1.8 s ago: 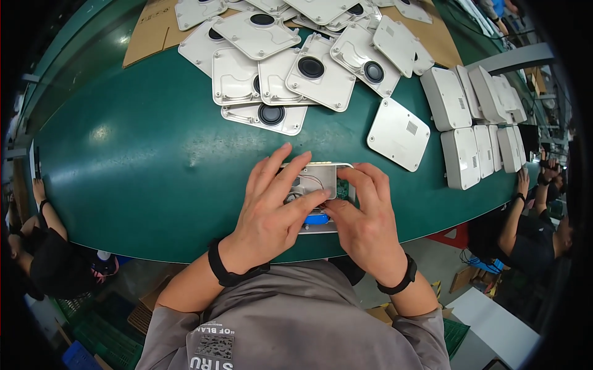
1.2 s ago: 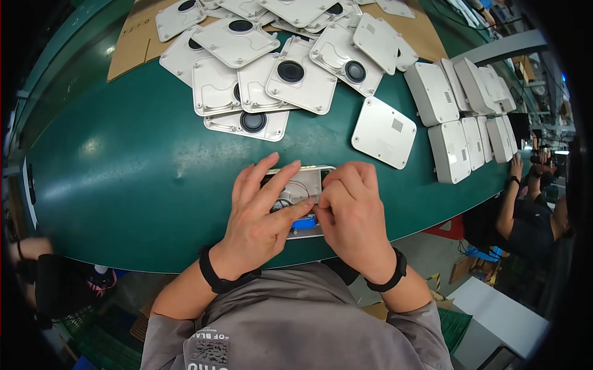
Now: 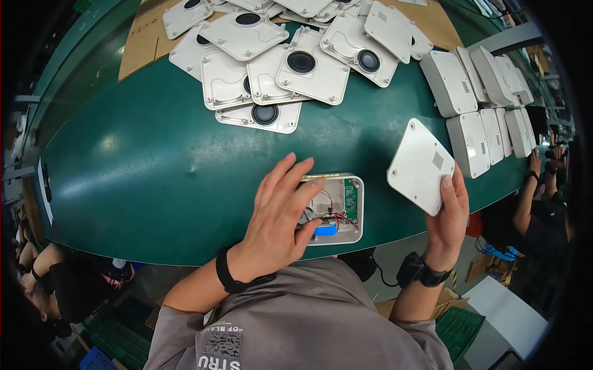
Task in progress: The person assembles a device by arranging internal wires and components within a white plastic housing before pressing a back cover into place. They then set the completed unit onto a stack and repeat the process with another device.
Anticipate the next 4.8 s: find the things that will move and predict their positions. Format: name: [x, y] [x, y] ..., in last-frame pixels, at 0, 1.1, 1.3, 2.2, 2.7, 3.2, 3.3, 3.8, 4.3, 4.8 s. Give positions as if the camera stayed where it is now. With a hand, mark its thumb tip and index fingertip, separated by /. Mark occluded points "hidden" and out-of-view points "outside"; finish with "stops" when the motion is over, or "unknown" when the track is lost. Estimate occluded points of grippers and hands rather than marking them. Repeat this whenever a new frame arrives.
white plastic device housing: [326, 209] [307, 177] [306, 175] [317, 198] [322, 195] [330, 203] [333, 205] [447, 212] [508, 177] [516, 176]
white back cover with speaker: [421, 166] [314, 213] [314, 209] [319, 207] [319, 209] [326, 210] [330, 209] [448, 210] [511, 176] [521, 176]
left hand: [315, 221]/[322, 180] [277, 214]/[269, 231] [279, 211]/[270, 230] [321, 232]/[317, 196] [320, 258]/[329, 207] [316, 254]/[327, 201] [311, 251]/[324, 199] [374, 237]/[392, 188] [341, 226]/[351, 183] [355, 234]/[361, 184]
right hand: [445, 176]/[442, 155] [364, 205]/[366, 189] [364, 204]/[367, 188] [354, 193]/[362, 180] [332, 214]/[350, 212] [326, 205]/[346, 207] [327, 202]/[348, 205] [451, 222]/[438, 221] [513, 186]/[501, 188] [476, 167]/[475, 165]

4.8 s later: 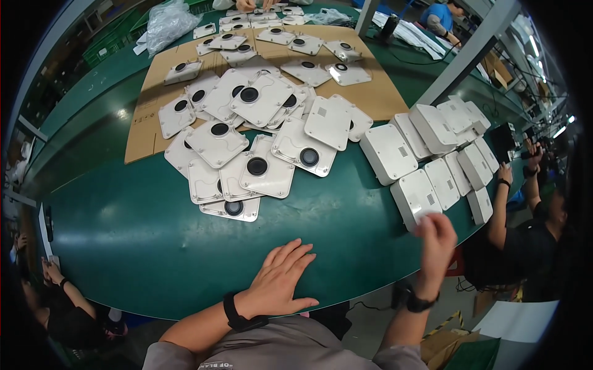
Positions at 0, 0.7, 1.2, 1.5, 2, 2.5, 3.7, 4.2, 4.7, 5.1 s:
white back cover with speaker: [328, 122] [357, 153] [292, 231] [292, 225] [310, 219] [305, 218] [293, 223] stops
white back cover with speaker: [230, 208] [230, 208] [230, 208] [230, 208] [230, 208] [224, 200] stops
left hand: [314, 295]/[312, 254] [301, 273]/[301, 245] [283, 255]/[282, 244] [276, 249]/[271, 234] [256, 237]/[250, 223] [255, 230]/[247, 212] [275, 246]/[269, 243] stops
right hand: [423, 216]/[423, 214] [377, 171]/[371, 174] [310, 238]/[315, 218] [314, 215]/[310, 204] [330, 195]/[319, 192] [325, 196]/[312, 192] [319, 212]/[313, 202] stops

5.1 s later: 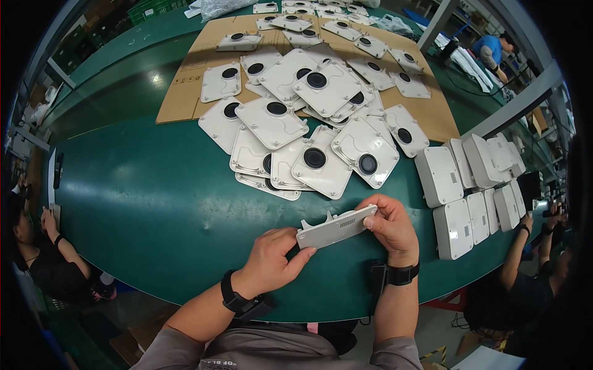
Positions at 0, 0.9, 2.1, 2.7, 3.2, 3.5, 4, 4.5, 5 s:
white back cover with speaker: [336, 228] [336, 227] [335, 228] [331, 228] [361, 228] [369, 218] stops
white plastic device housing: hidden hidden hidden [98, 184] [98, 184] [114, 177] [274, 274] [294, 280] [297, 271]
left hand: [313, 251]/[306, 243] [313, 251]/[308, 242] [312, 251]/[308, 242] [315, 256]/[305, 239] [150, 200]/[109, 162] [128, 198]/[99, 169] [271, 332]/[240, 276] [297, 293]/[300, 233] [298, 283]/[293, 227]
right hand: [365, 221]/[361, 208] [365, 219]/[360, 206] [365, 217]/[358, 207] [367, 210]/[360, 206] [386, 202]/[382, 204] [408, 189]/[411, 186] [318, 268]/[313, 260] [318, 256]/[315, 244] [310, 291]/[309, 284]

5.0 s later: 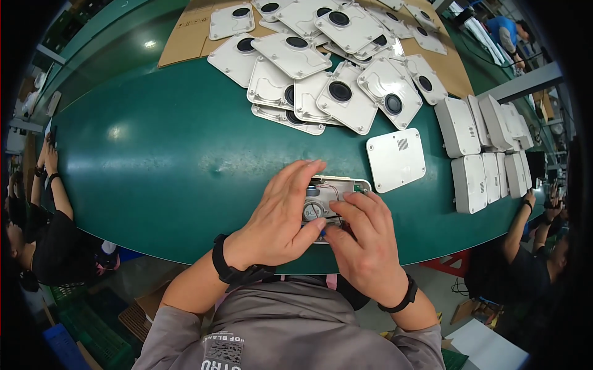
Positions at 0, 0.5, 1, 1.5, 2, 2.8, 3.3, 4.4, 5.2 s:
white back cover with speaker: [396, 160] [396, 160] [396, 160] [396, 160] [396, 160] [396, 160] [396, 160] [360, 248] [338, 229]
white plastic device housing: [332, 209] [330, 212] [329, 211] [334, 212] [331, 210] [337, 222] [337, 222] [335, 218] [336, 216]
left hand: [321, 229]/[320, 163] [317, 220]/[325, 177] [316, 220]/[329, 182] [318, 219]/[332, 207] [314, 218]/[329, 208] [316, 232]/[329, 201] [318, 232]/[332, 204] [308, 252]/[302, 233] [299, 228]/[289, 234]
right hand: [335, 238]/[335, 229] [341, 230]/[340, 217] [338, 217]/[339, 206] [348, 223]/[354, 216] [363, 201]/[371, 188] [368, 244]/[378, 228] [345, 228]/[357, 225] [401, 241]/[405, 219] [375, 229]/[378, 212]

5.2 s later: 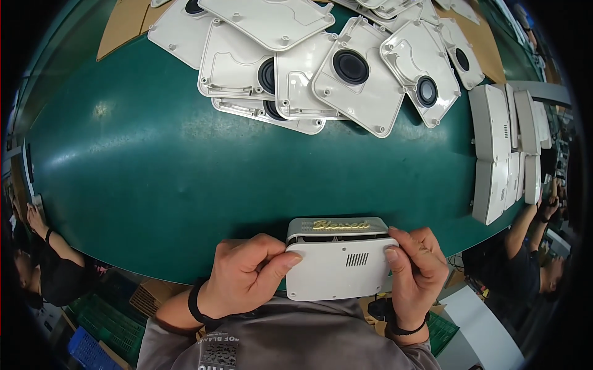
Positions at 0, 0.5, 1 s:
white back cover with speaker: [340, 269] [344, 259] [322, 252]
white plastic device housing: [338, 242] [341, 244] [321, 243]
left hand: [292, 253]/[281, 259] [309, 245]/[296, 240] [311, 286]/[339, 248]
right hand: [384, 251]/[390, 230] [376, 234]/[383, 211] [337, 247]/[357, 230]

